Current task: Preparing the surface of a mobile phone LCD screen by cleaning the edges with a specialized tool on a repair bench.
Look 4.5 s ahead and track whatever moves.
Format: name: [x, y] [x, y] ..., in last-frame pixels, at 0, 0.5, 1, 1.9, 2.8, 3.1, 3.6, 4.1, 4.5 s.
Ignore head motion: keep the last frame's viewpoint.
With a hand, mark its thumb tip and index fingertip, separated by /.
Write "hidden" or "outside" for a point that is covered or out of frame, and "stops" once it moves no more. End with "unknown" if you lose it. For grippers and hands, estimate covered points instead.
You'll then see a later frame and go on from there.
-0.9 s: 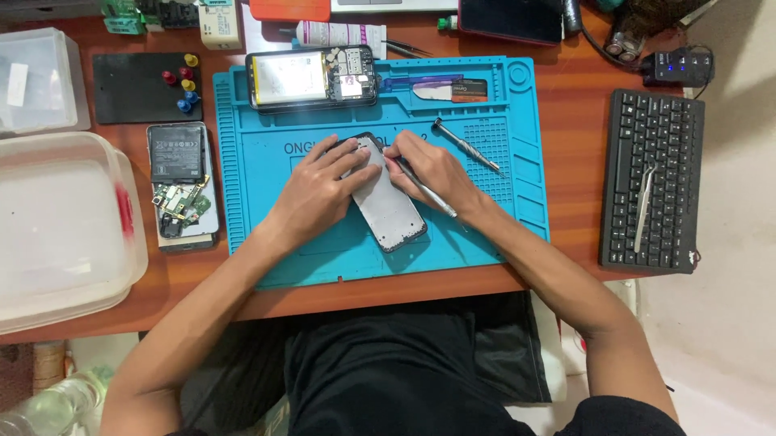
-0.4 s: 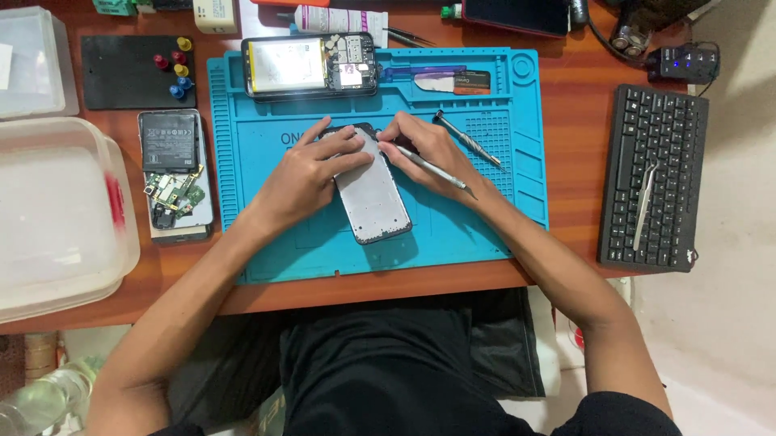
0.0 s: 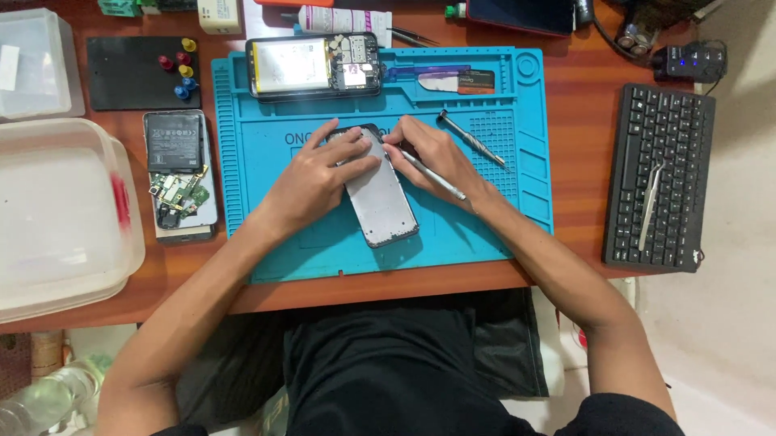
phone LCD screen frame: [375, 188] [371, 189] [371, 190] [368, 188] [358, 184] [348, 179] [358, 186] [359, 186] [351, 181]
silver metal scraping tool: [428, 173] [432, 173] [436, 167] [431, 178] [435, 174] [433, 162] [442, 160] [436, 175] [434, 165]
left hand: [351, 162]/[384, 162] [348, 158]/[379, 162] [348, 160]/[380, 164] [344, 159]/[381, 160] [354, 168]/[371, 161] [350, 160]/[365, 155] [357, 168]/[372, 161] [357, 168]/[373, 162] [351, 163]/[366, 156]

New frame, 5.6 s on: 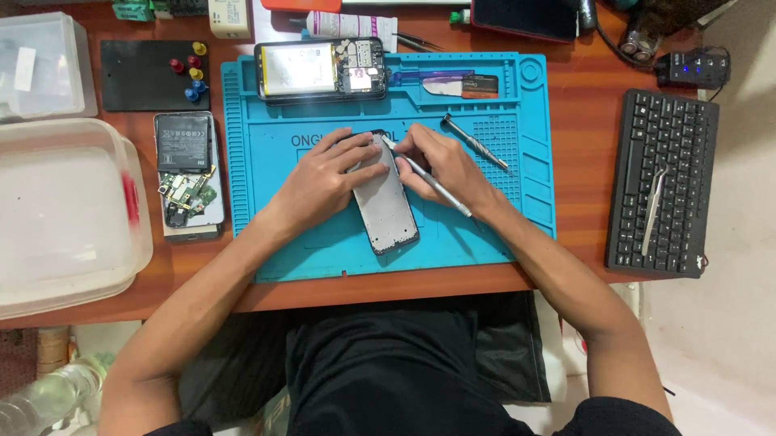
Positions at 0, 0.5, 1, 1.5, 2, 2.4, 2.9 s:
phone LCD screen frame: [380, 194] [381, 194] [385, 192] [392, 208] [392, 210] [393, 208] [388, 182]
silver metal scraping tool: [432, 180] [433, 180] [436, 181] [431, 164] [441, 166] [439, 165] [461, 169]
left hand: [356, 163]/[388, 166] [356, 167]/[389, 166] [356, 168]/[388, 164] [377, 174]/[398, 182] [382, 178]/[404, 187] [377, 175]/[400, 183] [357, 159]/[379, 161]
right hand: [398, 159]/[401, 154] [401, 156]/[401, 152] [398, 156]/[398, 149] [394, 146]/[388, 131] [401, 138]/[404, 140] [403, 135]/[411, 145] [423, 138]/[407, 143]

